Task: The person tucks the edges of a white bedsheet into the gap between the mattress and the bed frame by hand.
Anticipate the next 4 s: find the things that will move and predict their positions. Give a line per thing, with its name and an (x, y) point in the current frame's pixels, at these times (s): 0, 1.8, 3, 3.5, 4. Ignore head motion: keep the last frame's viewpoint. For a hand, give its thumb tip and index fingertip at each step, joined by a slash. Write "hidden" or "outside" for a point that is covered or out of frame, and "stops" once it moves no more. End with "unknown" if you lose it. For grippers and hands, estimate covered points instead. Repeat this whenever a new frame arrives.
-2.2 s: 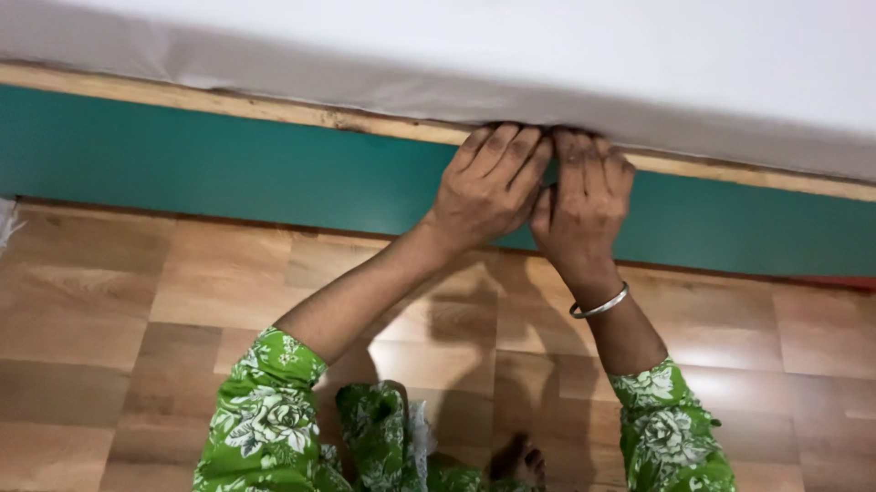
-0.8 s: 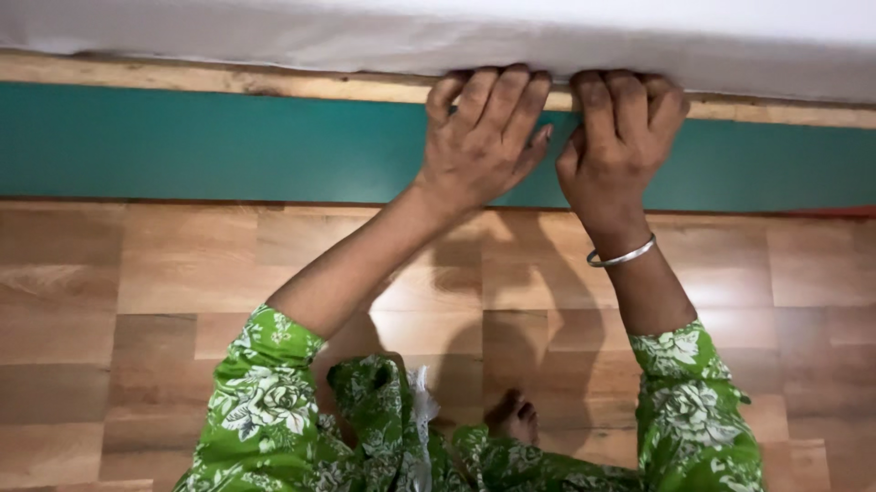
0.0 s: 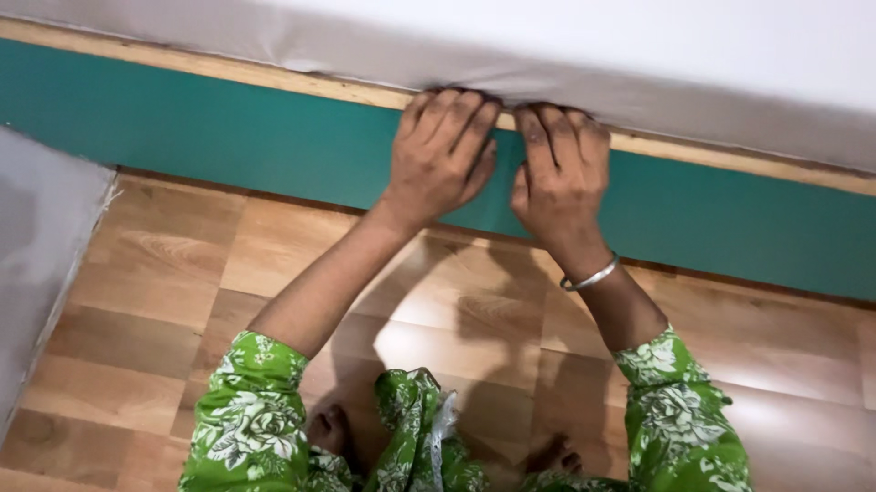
white bedsheet: (520, 52) (554, 38) (521, 21) outside outside
left hand: (492, 142)/(493, 101) (289, 85)/(257, 36) unknown
right hand: (538, 151)/(527, 107) (360, 140)/(331, 76) (289, 138)/(231, 60) (168, 85)/(131, 46) (210, 113)/(119, 27)

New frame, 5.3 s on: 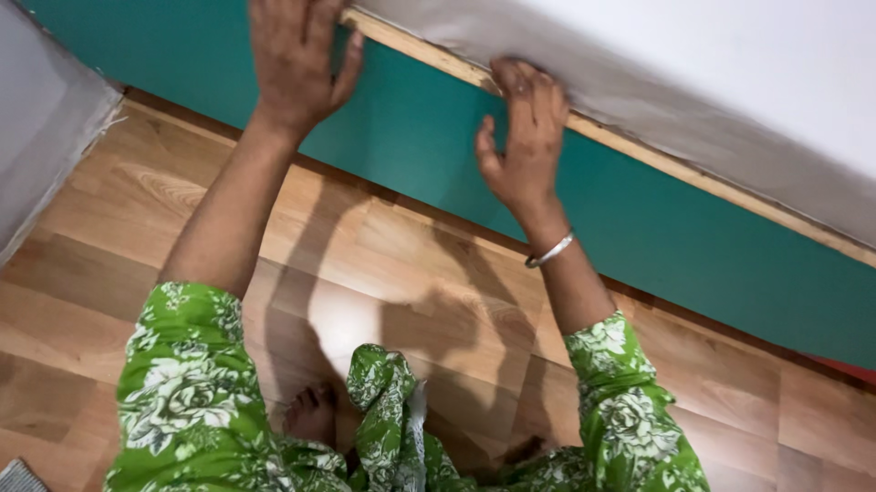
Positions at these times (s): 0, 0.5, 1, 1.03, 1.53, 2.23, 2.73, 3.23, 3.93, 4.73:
white bedsheet: (698, 75) (666, 86) (772, 137) (774, 138) (742, 124) (825, 195) (700, 154) (707, 148) (680, 141) (658, 111)
right hand: (491, 119)/(496, 61) (484, 121)/(496, 72) (558, 148)/(570, 97) (562, 152)/(575, 102) (558, 153)/(570, 105) (658, 203)/(678, 164) (779, 256)/(792, 216) (745, 237)/(795, 205) (828, 269)/(850, 247) outside

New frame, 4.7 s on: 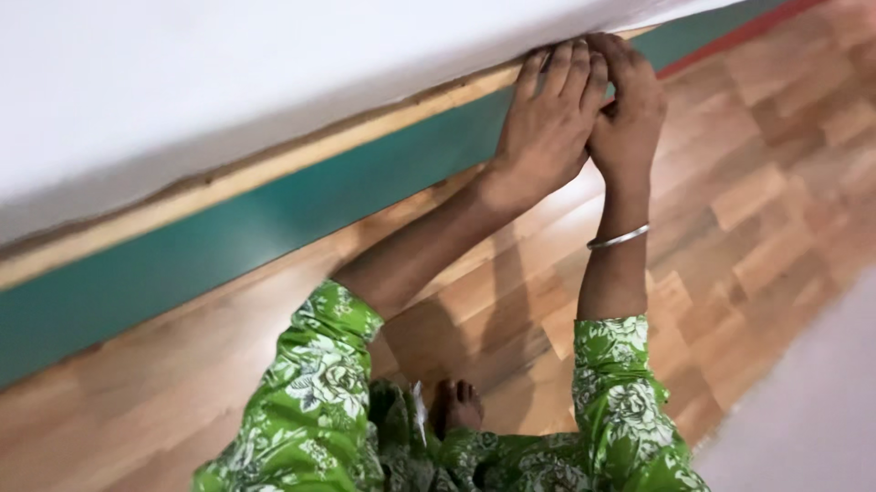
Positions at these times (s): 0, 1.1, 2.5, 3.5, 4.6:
white bedsheet: (219, 75) (480, 51) (514, 18) (503, 10) (437, 4)
left hand: (581, 123)/(592, 65) (619, 92)/(625, 62) (674, 49)/(691, 9) (656, 63)/(666, 20) (632, 82)/(647, 42)
right hand: (586, 79)/(590, 46) (631, 54)/(649, 21) (704, 49)/(707, 14) (692, 53)/(710, 7) (645, 44)/(653, 14)

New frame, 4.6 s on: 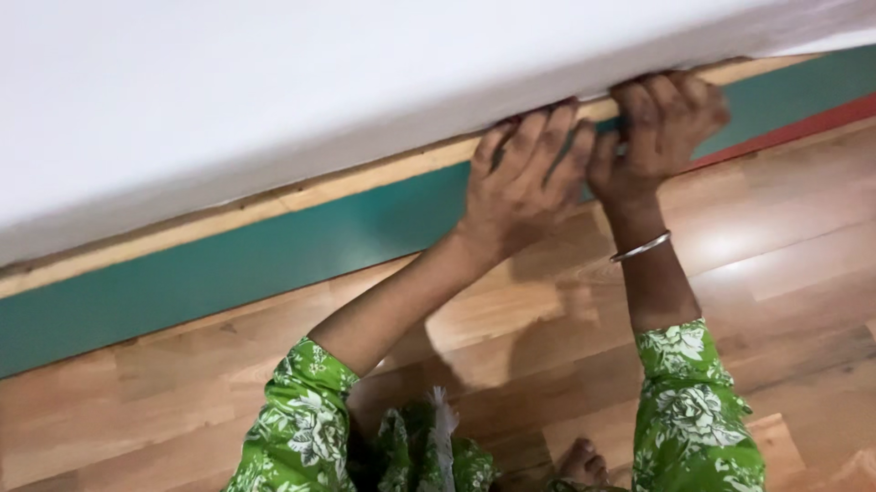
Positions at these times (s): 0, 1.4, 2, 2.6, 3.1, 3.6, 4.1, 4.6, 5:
white bedsheet: (315, 82) (330, 94) (340, 85) (317, 108) (323, 113) (314, 120) (301, 132) (311, 109) (331, 123)
left hand: (579, 165)/(586, 118) (509, 177)/(504, 161) (506, 213)/(503, 172) (461, 192)/(456, 174) (478, 215)/(480, 180) (521, 163)/(533, 112) (558, 175)/(535, 111) (587, 182)/(569, 94) (572, 175)/(577, 100)
right hand: (613, 115)/(618, 78) (516, 153)/(508, 132) (514, 166)/(506, 133) (450, 170)/(459, 154) (489, 188)/(483, 163) (588, 156)/(589, 93) (577, 167)/(600, 85) (605, 163)/(639, 88) (624, 153)/(645, 84)

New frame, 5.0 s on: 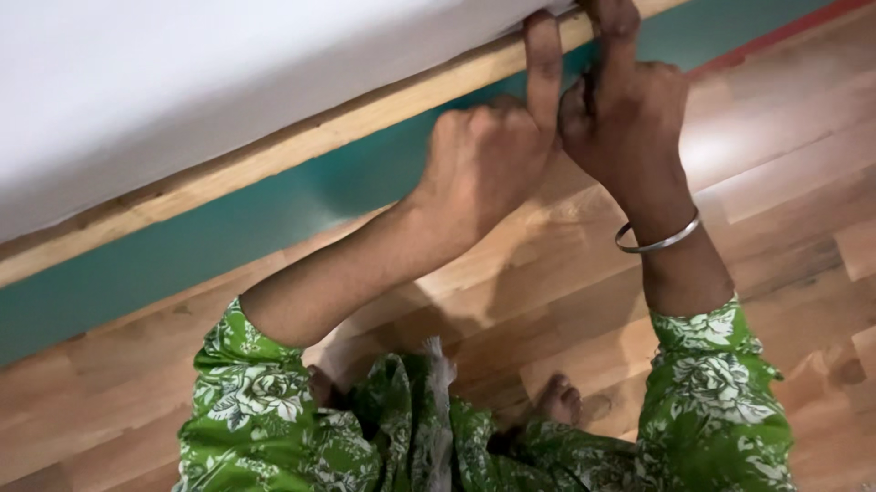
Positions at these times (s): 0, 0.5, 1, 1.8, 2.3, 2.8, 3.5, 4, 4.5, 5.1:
white bedsheet: (205, 75) (180, 59) (178, 38) (227, 20) (264, 12) (223, 21) (238, 23) (213, 6) (223, 28) (215, 11)
left hand: (529, 120)/(527, 23) (553, 133)/(532, 17) (571, 102)/outside (616, 114)/outside (630, 77)/outside (635, 97)/outside (613, 84)/outside (610, 108)/outside (583, 95)/outside (580, 109)/outside
right hand: (590, 88)/outside (565, 108)/(614, 7) (629, 64)/outside (626, 66)/outside (662, 25)/outside (661, 41)/outside (668, 28)/outside (631, 50)/outside (605, 45)/outside (602, 45)/outside

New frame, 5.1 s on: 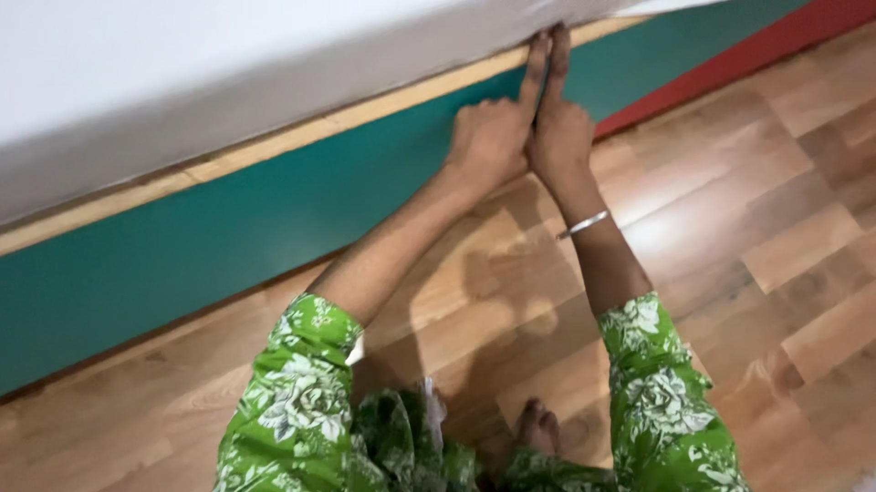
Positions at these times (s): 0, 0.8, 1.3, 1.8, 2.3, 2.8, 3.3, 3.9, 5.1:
white bedsheet: (233, 71) (228, 85) (203, 78) (179, 114) (182, 100) (150, 128) (170, 110) (253, 52) (236, 92)
left hand: (518, 142)/(524, 43) (490, 161)/(473, 62) (467, 154)/(459, 54) (405, 166)/(400, 87) (389, 145)/(378, 91) (367, 149)/(351, 119) (346, 139)/(340, 119) (448, 145)/(437, 86) (442, 160)/(446, 105)
right hand: (527, 95)/(575, 34) (491, 110)/(511, 42) (493, 130)/(495, 42) (438, 155)/(438, 75) (416, 145)/(409, 86) (378, 145)/(372, 110) (380, 130)/(372, 105) (455, 111)/(449, 78) (445, 124)/(463, 84)

